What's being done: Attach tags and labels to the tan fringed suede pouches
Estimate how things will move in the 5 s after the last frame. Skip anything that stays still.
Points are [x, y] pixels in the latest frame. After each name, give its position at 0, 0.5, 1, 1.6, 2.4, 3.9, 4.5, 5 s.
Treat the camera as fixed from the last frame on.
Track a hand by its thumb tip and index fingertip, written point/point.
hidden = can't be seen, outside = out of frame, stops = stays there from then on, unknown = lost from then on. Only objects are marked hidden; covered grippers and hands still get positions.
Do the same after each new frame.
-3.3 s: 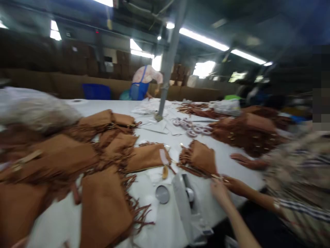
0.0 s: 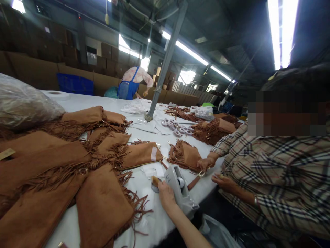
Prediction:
tan fringed suede pouch with tag: hidden hidden [16, 238] [5, 238] [13, 238] hidden [12, 233] [11, 233]
small white tissue wrapper: [154, 154] [154, 154] [154, 154] [154, 154] [154, 154] [135, 159] [85, 206] [78, 213]
right hand: [163, 186]/[158, 186] [156, 182]/[158, 184] [158, 182]/[157, 185] outside outside [131, 158]/[133, 160] [67, 215]/[76, 222] [48, 235]/[58, 243]

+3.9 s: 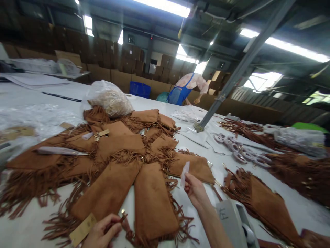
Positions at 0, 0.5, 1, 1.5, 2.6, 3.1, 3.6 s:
tan fringed suede pouch with tag: hidden [104, 190] [103, 189] [101, 188] hidden hidden [86, 213]
small white tissue wrapper: [185, 174] [138, 198] [132, 201] [120, 216] hidden hidden hidden
right hand: [184, 172]/[184, 174] [133, 200]/[135, 208] [122, 208]/[124, 218] [110, 229]/[112, 233] unknown

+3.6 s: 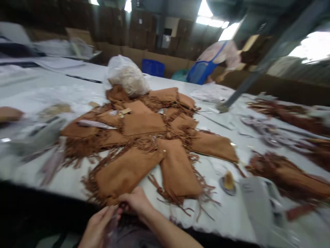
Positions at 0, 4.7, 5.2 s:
tan fringed suede pouch: [299, 180] [195, 128] [193, 129]
right hand: [117, 198]/[118, 200] [207, 128]/[206, 129] unknown

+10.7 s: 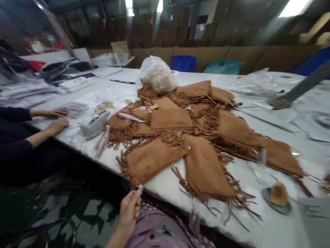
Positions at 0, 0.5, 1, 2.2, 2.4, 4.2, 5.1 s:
tan fringed suede pouch with tag: [152, 159] [149, 161] [148, 161] [147, 165] [145, 165] [135, 113] [136, 116]
tan fringed suede pouch: [206, 167] [206, 167] [206, 167] [206, 167] [206, 167] [203, 169] [189, 159]
small white tissue wrapper: [140, 191] [136, 196] [139, 193] [140, 200] [142, 201] hidden hidden
left hand: [138, 191]/[138, 197] [139, 194]/[141, 196] [136, 191]/[137, 202] [136, 202]/[133, 213] [138, 203]/[142, 206] [131, 121]/[124, 118] [171, 172]/[167, 184]

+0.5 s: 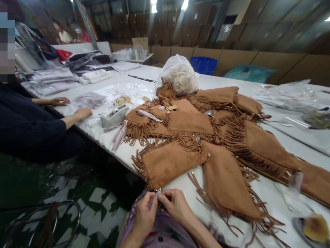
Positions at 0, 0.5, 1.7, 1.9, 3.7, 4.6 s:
tan fringed suede pouch with tag: [169, 163] [168, 163] [168, 168] [167, 168] [160, 112] [160, 115]
tan fringed suede pouch: [228, 181] [228, 181] [228, 181] [228, 181] [226, 183] [212, 169]
small white tissue wrapper: [155, 197] [157, 194] [160, 203] [163, 204] hidden hidden
left hand: [157, 196]/[159, 197] [155, 192]/[154, 202] [157, 204]/[153, 214] [159, 205]/[162, 209] [156, 121]/[148, 115] [193, 180]/[186, 191]
right hand: [159, 195]/[161, 206] [157, 192]/[159, 199] unknown

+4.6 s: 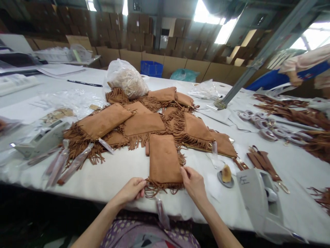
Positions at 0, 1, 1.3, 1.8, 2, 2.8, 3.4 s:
tan fringed suede pouch: [165, 160] [173, 163] [175, 162] [172, 167] [169, 168] [165, 170] [166, 170]
left hand: [148, 178]/[145, 191] [160, 187]/[163, 188] [167, 188]/[174, 187] [163, 188]/[169, 185] [157, 183]/[159, 178] [150, 179]/[151, 177] [151, 180]/[151, 177]
right hand: [182, 169]/[179, 171] [165, 191]/[165, 181] [174, 193]/[168, 184] [208, 180]/[204, 181] [232, 177]/[233, 183] [206, 198]/[201, 192] [206, 203]/[202, 194]

